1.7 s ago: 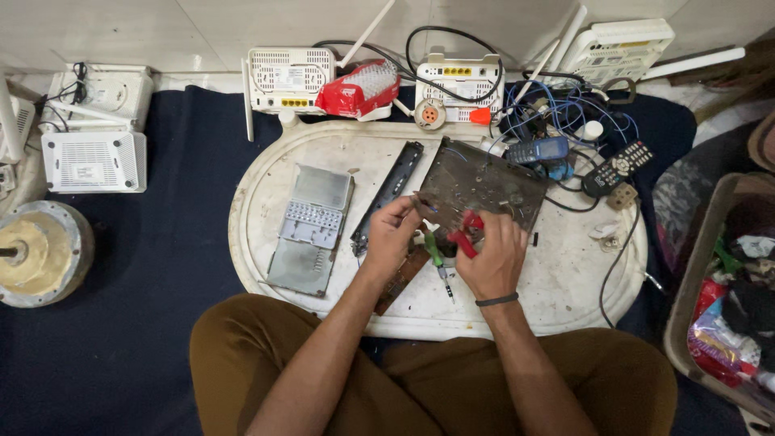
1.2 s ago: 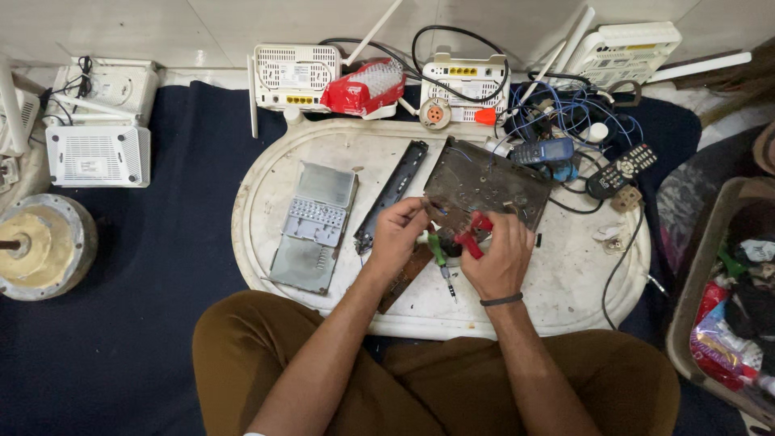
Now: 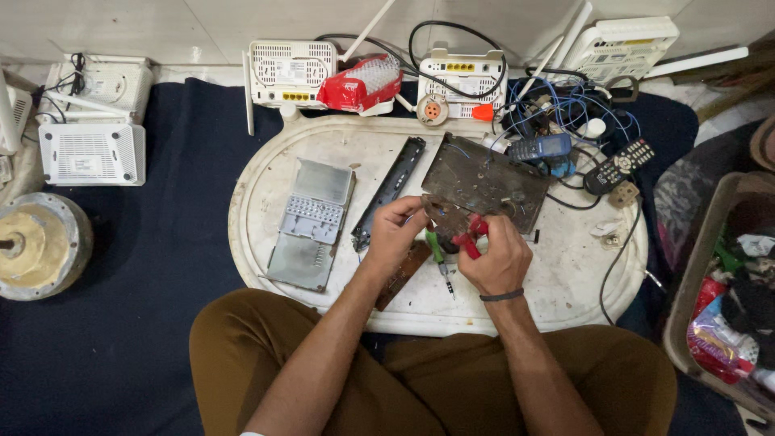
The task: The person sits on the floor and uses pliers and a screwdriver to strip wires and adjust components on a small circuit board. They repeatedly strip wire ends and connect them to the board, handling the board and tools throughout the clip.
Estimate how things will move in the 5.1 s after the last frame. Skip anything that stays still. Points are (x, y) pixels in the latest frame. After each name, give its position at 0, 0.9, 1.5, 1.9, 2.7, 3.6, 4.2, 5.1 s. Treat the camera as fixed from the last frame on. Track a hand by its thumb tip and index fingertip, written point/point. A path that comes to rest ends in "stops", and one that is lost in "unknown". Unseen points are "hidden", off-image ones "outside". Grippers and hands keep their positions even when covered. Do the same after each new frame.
thin blue wire: (424, 203) (418, 202) (429, 209) (417, 215) (413, 220) (425, 213) (420, 210) (425, 202)
left hand: (429, 213)/(438, 205) (424, 208)/(431, 200) (425, 213)/(434, 207) (427, 220)/(435, 215) (422, 233)/(431, 226) (428, 217)/(423, 205) (422, 214)/(422, 208) (426, 204)/(426, 200)
right hand: (461, 232)/(477, 224) (460, 232)/(472, 225) (476, 231)/(477, 225) (483, 232)/(478, 224) (484, 232)/(490, 232) (474, 234)/(486, 218) (473, 227)/(485, 225) (446, 245)/(451, 228)

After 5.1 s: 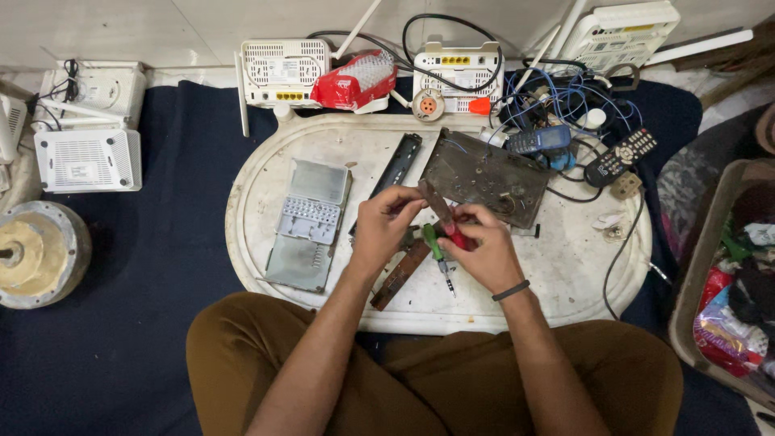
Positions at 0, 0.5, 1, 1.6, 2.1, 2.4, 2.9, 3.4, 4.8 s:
red-handled pliers: (454, 233) (471, 218) (478, 220) (481, 231) (483, 236) (483, 238) (484, 235) (484, 231) (485, 239)
thin blue wire: (421, 200) (429, 211) (436, 216) (437, 225) (436, 232) (436, 231) (436, 225) (434, 224) (434, 234)
left hand: (422, 202)/(422, 197) (421, 213)/(429, 204) (427, 218)/(434, 210) (429, 226)/(439, 220) (431, 231)/(441, 228) (431, 229)/(440, 228) (426, 226)/(438, 219) (427, 224)/(440, 217) (428, 235)/(443, 224)
right hand: (444, 243)/(449, 225) (468, 228)/(471, 215) (480, 228)/(482, 220) (483, 223)/(511, 218) (483, 226)/(490, 220) (481, 226)/(493, 233) (489, 223)/(503, 237) (487, 222)/(496, 237) (489, 228)/(495, 220)

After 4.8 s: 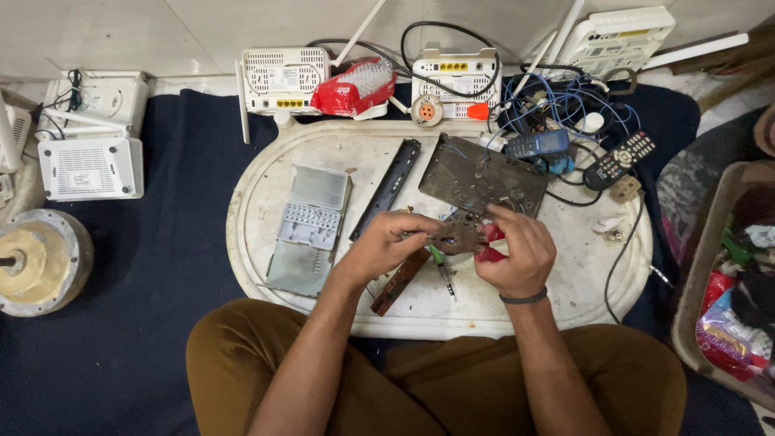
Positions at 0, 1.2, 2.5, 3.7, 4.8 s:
thin blue wire: (432, 236) (423, 217) (428, 215) (433, 223) (431, 223)
left hand: (427, 237)/(442, 227) (432, 221)/(430, 218) (425, 223)/(420, 222) (428, 226)/(424, 224) (423, 227)/(440, 216)
right hand: (487, 230)/(493, 221) (467, 232)/(473, 228) (479, 239)/(483, 229) (480, 237)/(489, 235) (497, 212)/(496, 202)

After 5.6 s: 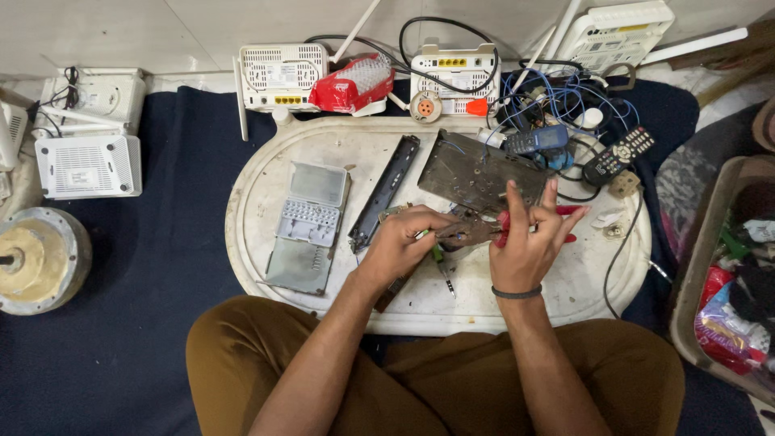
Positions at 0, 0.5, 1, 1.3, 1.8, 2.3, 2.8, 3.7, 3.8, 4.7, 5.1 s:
red-handled pliers: (500, 230) (500, 224) (486, 227) (469, 230) (456, 248) (461, 258) stops
thin blue wire: (431, 230) (440, 224) (428, 212) (430, 207) (446, 216) (446, 224) stops
left hand: (435, 236)/(451, 224) (434, 231)/(445, 217) (434, 213)/(432, 213) (427, 208)/(429, 208) (441, 222)/(448, 226) (440, 230)/(445, 235) (445, 232)/(447, 235) (446, 230)/(443, 228) (447, 229)/(445, 227) (439, 229)/(439, 222) (439, 227)/(438, 221)
right hand: (508, 221)/(510, 186) (502, 210)/(503, 187) (489, 223)/(493, 192) (463, 222)/(479, 208) (454, 245)/(463, 229) (462, 225)/(465, 210) (463, 228)/(461, 221) (453, 234)/(450, 220) (456, 234)/(452, 220) (457, 228)/(452, 218) (457, 227)/(459, 218)

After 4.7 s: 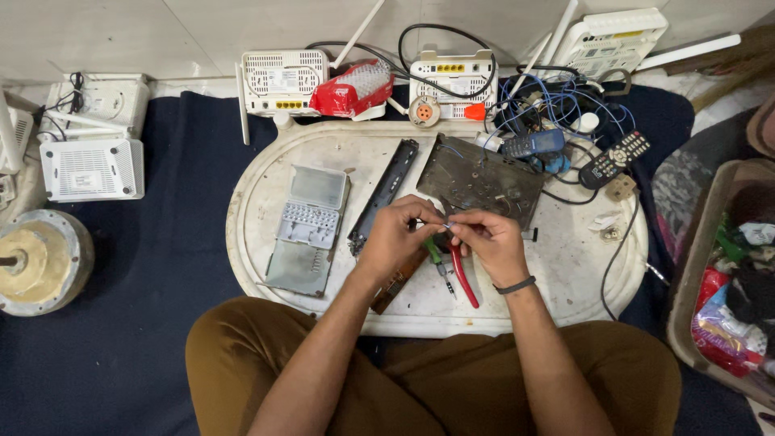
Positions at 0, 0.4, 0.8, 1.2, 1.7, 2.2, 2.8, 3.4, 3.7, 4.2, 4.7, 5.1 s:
thin blue wire: (447, 225) (446, 223) (453, 221) (467, 223) (456, 217) (459, 218) (447, 229) (440, 236) (444, 237) (458, 225) (442, 225) (434, 227)
left hand: (439, 230)/(438, 222) (439, 228)/(438, 221) (446, 227)/(442, 221) (458, 238)/(464, 226) (443, 228)/(453, 219) (449, 226)/(457, 214) (442, 232)/(445, 233) (438, 235)/(439, 239) (444, 238)/(443, 238) (438, 243)/(451, 232) (434, 226)/(435, 222) (431, 233)/(430, 231)
right hand: (456, 228)/(452, 219) (457, 228)/(458, 219) (457, 224)/(467, 225) (470, 221)/(475, 228) (454, 226)/(463, 222) (468, 220)/(472, 213) (452, 231)/(456, 221) (450, 240)/(452, 232) (451, 239)/(453, 235) (461, 230)/(470, 241) (445, 233)/(449, 219) (444, 238)/(443, 231)

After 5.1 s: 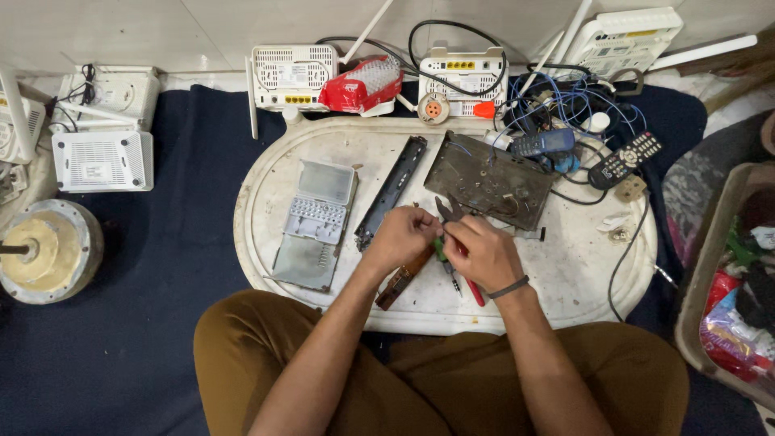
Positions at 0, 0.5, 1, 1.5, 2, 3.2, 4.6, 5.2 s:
red-handled pliers: (465, 254) (465, 254) (465, 254) (465, 254) (465, 254) (467, 243) (441, 230) (442, 226)
thin blue wire: (441, 224) (457, 218) (442, 225) (439, 227) (442, 226) (410, 212) (417, 197) (414, 196)
left hand: (437, 230)/(436, 228) (440, 237)/(451, 222) (435, 226)/(433, 221) (432, 228)/(432, 227) (440, 231)/(436, 227) (426, 203)/(423, 199) (416, 194)/(418, 196) (405, 191)/(409, 193)
right hand: (450, 236)/(450, 228) (464, 224)/(461, 231) (446, 232)/(449, 221) (448, 232)/(448, 223) (451, 235)/(452, 231) (453, 272)/(479, 262) (454, 260)/(445, 247) (445, 237)/(432, 237)

